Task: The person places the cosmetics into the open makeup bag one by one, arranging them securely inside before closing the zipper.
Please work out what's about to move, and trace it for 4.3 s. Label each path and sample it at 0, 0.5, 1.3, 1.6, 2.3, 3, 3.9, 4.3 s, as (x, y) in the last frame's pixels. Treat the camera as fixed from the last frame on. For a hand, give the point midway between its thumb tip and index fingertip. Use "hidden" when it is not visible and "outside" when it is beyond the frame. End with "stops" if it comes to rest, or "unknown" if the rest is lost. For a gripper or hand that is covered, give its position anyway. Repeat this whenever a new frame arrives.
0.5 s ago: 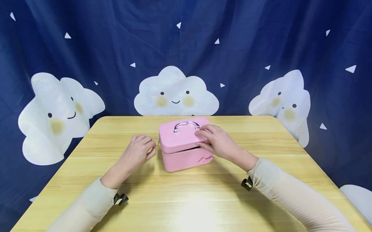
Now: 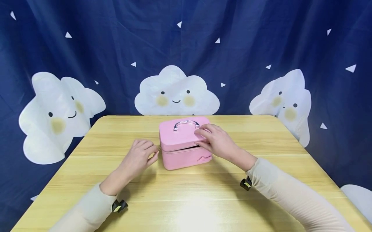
left hand: (156, 153) (159, 158) (167, 160) (165, 161) (160, 157) (157, 151) (154, 142) (154, 140)
right hand: (195, 139) (195, 139) (195, 141) (197, 137) (202, 135) (209, 146) (208, 150) (205, 151)

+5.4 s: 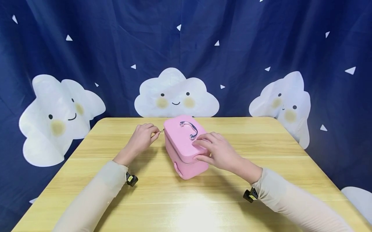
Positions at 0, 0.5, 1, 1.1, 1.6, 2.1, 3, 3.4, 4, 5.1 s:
left hand: (157, 133) (159, 130) (160, 128) (160, 128) (160, 130) (160, 133) (158, 145) (158, 153) (162, 163) (158, 160)
right hand: (193, 153) (192, 151) (187, 153) (187, 152) (185, 151) (182, 150) (181, 150) (180, 149) (180, 149) (196, 126)

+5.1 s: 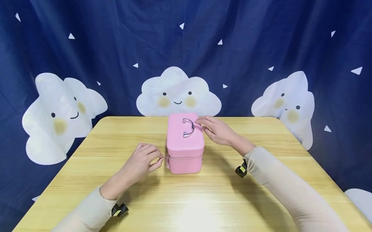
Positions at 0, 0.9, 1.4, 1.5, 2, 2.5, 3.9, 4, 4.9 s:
left hand: (160, 160) (156, 155) (156, 151) (156, 150) (155, 148) (156, 146) (157, 147) (158, 147) (173, 153)
right hand: (198, 126) (201, 139) (200, 142) (199, 143) (207, 133) (208, 136) (203, 138) stops

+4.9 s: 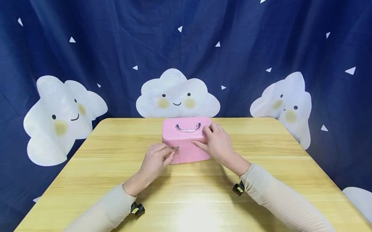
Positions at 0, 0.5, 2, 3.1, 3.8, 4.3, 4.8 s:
left hand: (172, 154) (174, 152) (181, 140) (182, 155) (163, 146) (160, 140) (168, 145)
right hand: (199, 140) (201, 136) (202, 150) (206, 138) (199, 136) (199, 138) (203, 142)

